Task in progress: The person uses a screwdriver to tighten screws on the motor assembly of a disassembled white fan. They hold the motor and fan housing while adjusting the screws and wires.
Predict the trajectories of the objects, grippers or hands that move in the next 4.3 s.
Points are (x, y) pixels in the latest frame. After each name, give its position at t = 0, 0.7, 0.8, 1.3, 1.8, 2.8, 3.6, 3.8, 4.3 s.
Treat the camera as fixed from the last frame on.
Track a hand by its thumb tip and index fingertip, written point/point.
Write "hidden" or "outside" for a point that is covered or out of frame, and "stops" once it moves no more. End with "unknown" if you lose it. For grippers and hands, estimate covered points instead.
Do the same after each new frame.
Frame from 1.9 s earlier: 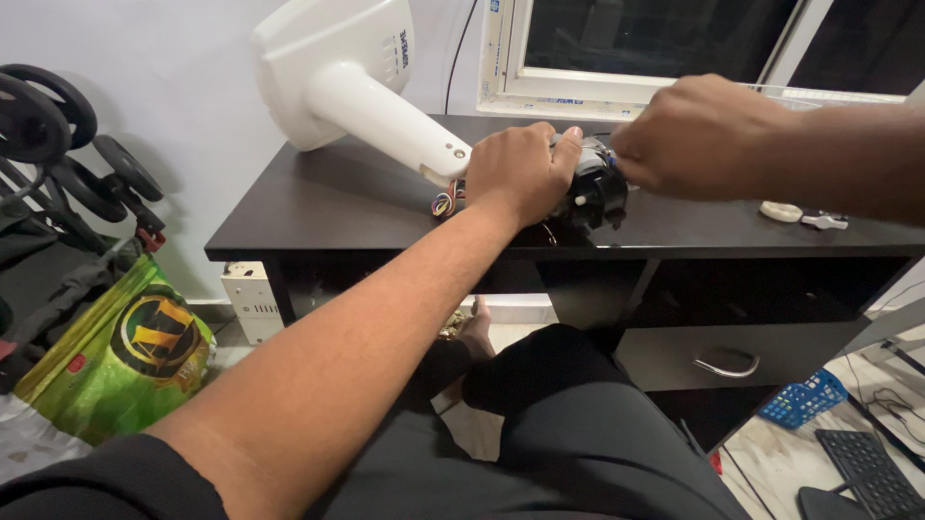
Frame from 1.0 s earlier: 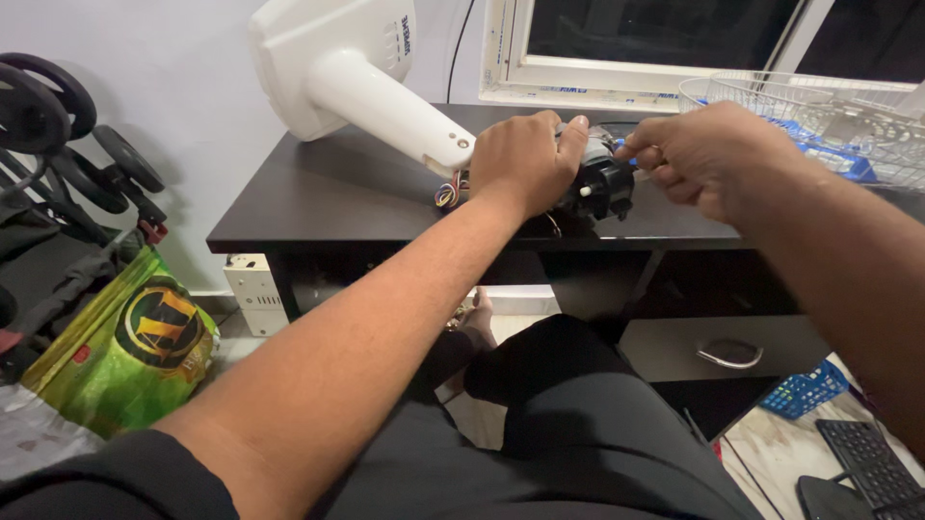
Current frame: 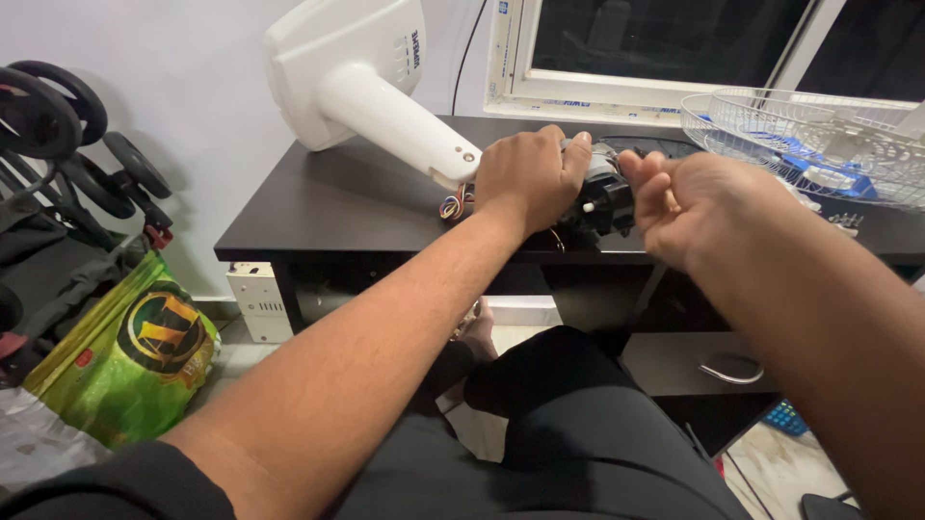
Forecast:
thin metal screwdriver: (617, 159) (631, 188) (633, 190) (631, 187) (632, 186) (630, 183) (629, 180) (637, 178) (657, 172)
left hand: (585, 134)/(559, 164) (584, 141)/(564, 166) (584, 140)/(564, 166) (584, 144)/(565, 165) (586, 142)/(566, 164) (603, 151)/(564, 164) (618, 166)/(565, 166) stops
right hand: (663, 173)/(648, 184) (667, 173)/(661, 183) (668, 179)/(661, 187) (670, 185)/(651, 189) (668, 186)/(656, 197) (665, 187)/(644, 184) (641, 176)/(658, 192) (652, 175)/(658, 190) (689, 176)/(666, 195)

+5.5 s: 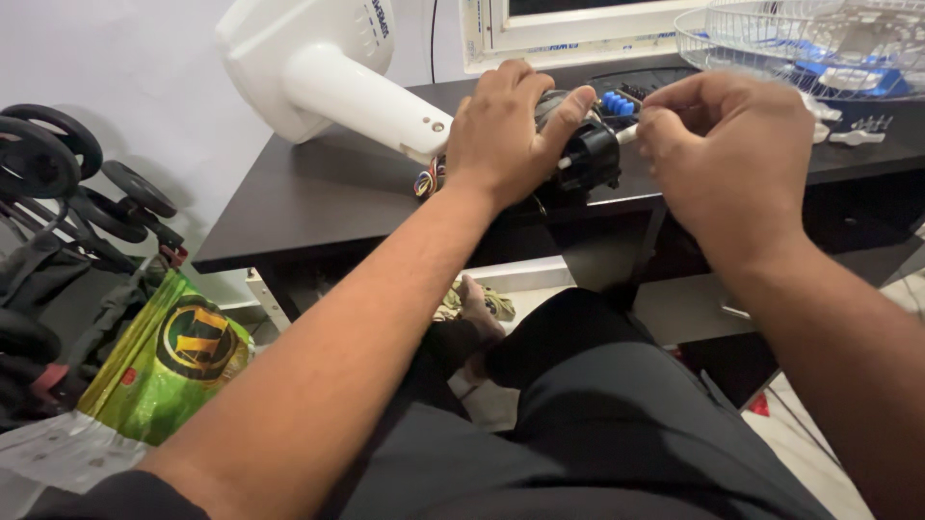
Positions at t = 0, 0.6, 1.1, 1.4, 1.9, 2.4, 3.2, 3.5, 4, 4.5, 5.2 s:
left hand: (587, 97)/(546, 94) (614, 152)/(581, 86) (624, 171)/(584, 70) (632, 169)/(575, 71) (634, 170)/(576, 72) (636, 168)/(579, 72) (635, 164)/(577, 71) (633, 164)/(576, 71) (634, 168)/(572, 77) (633, 168)/(573, 78) (623, 162)/(572, 70)
right hand: (651, 110)/(644, 112) (655, 112)/(653, 98) (657, 102)/(653, 101) (656, 104)/(656, 106) (649, 97)/(653, 101) (666, 95)/(667, 99) (665, 101)/(656, 107) (660, 100)/(658, 100) (659, 103)/(656, 94) (654, 101)/(649, 98) (668, 101)/(650, 90)

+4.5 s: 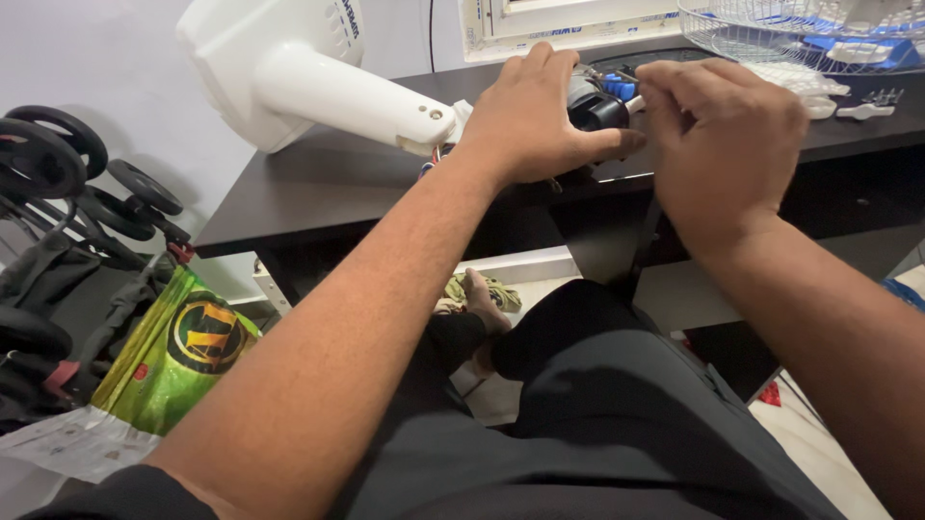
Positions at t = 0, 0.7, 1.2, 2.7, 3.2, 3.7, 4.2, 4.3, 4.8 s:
thin metal screwdriver: (622, 77) (619, 83) (619, 80) (605, 82) (610, 81) (602, 84) (614, 77) stops
left hand: (632, 151)/(570, 61) (622, 145)/(568, 52) (628, 142)/(566, 49) (628, 151)/(561, 63) (626, 150)/(563, 61) (623, 148)/(561, 62) (625, 151)/(563, 61) (624, 149)/(564, 60) (613, 147)/(565, 58)
right hand: (650, 79)/(645, 77) (664, 79)/(646, 69) (656, 70)/(642, 63) (628, 85)/(634, 104) (628, 88)/(636, 103) (630, 93)/(632, 107) (634, 84)/(643, 79) (649, 72)/(657, 66) (656, 85)/(635, 108)

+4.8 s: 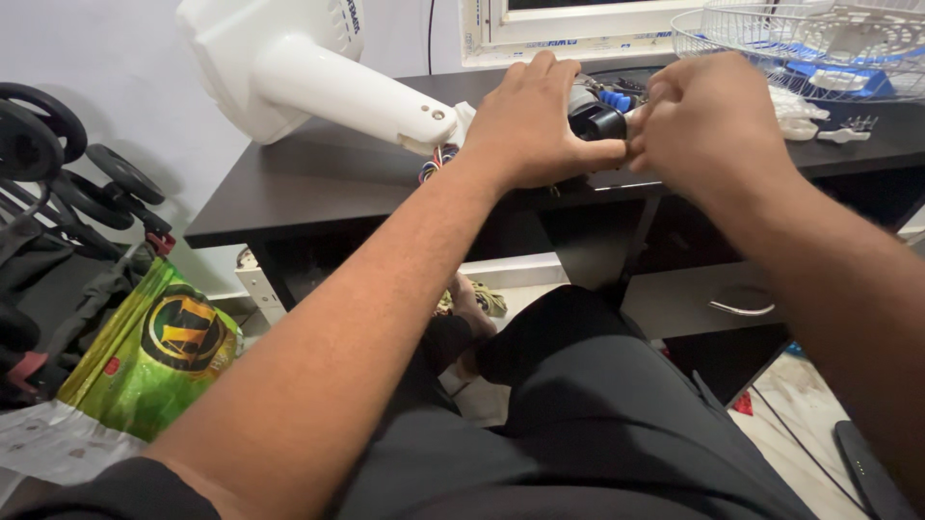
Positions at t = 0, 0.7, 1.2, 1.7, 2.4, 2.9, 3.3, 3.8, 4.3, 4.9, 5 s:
right hand: (660, 100)/(639, 121) (640, 94)/(651, 104) (638, 99)/(636, 101) (639, 105)/(634, 101) (641, 88)/(641, 95) (637, 85)/(644, 93) (640, 85)/(636, 102) (632, 75)/(636, 93) (632, 94)/(640, 78) (662, 84)/(652, 72) (654, 94)/(648, 79)

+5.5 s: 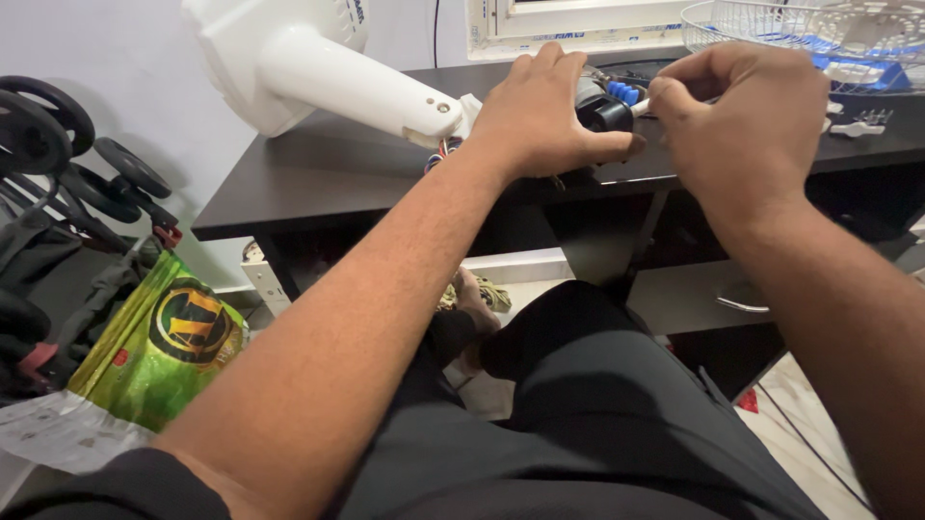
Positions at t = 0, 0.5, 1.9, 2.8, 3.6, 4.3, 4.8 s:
thin metal screwdriver: (632, 82) (622, 93) (622, 89) (625, 85) (627, 88) (623, 98) (621, 98)
left hand: (631, 154)/(578, 59) (636, 156)/(579, 60) (619, 155)/(574, 65) (627, 155)/(578, 65) (625, 163)/(582, 50) (614, 163)/(581, 51) (611, 168)/(579, 49)
right hand: (657, 78)/(663, 79) (648, 109)/(647, 107) (648, 79)/(630, 103) (658, 75)/(630, 91) (661, 107)/(642, 108) (659, 114)/(641, 117) (656, 109)/(641, 119)

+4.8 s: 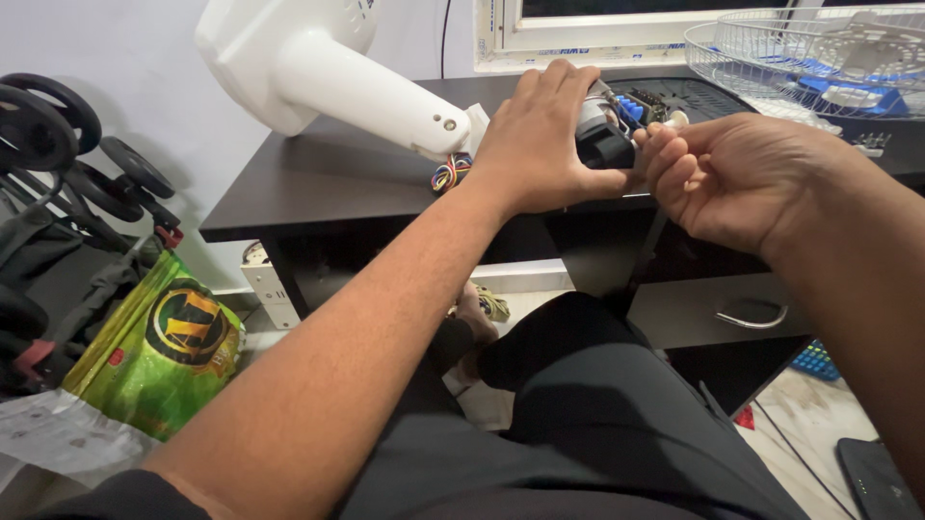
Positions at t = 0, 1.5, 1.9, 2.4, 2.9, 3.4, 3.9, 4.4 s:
left hand: (618, 186)/(588, 68) (639, 200)/(591, 79) (635, 193)/(589, 68) (639, 191)/(588, 62) (633, 193)/(585, 63) (637, 192)/(586, 62) (637, 193)/(588, 69) (631, 185)/(590, 62)
right hand: (664, 129)/(648, 138) (648, 146)/(659, 139) (649, 130)/(650, 152) (652, 126)/(650, 143) (647, 127)/(645, 148) (649, 121)/(646, 146) (646, 132)/(646, 150) (650, 124)/(648, 143)

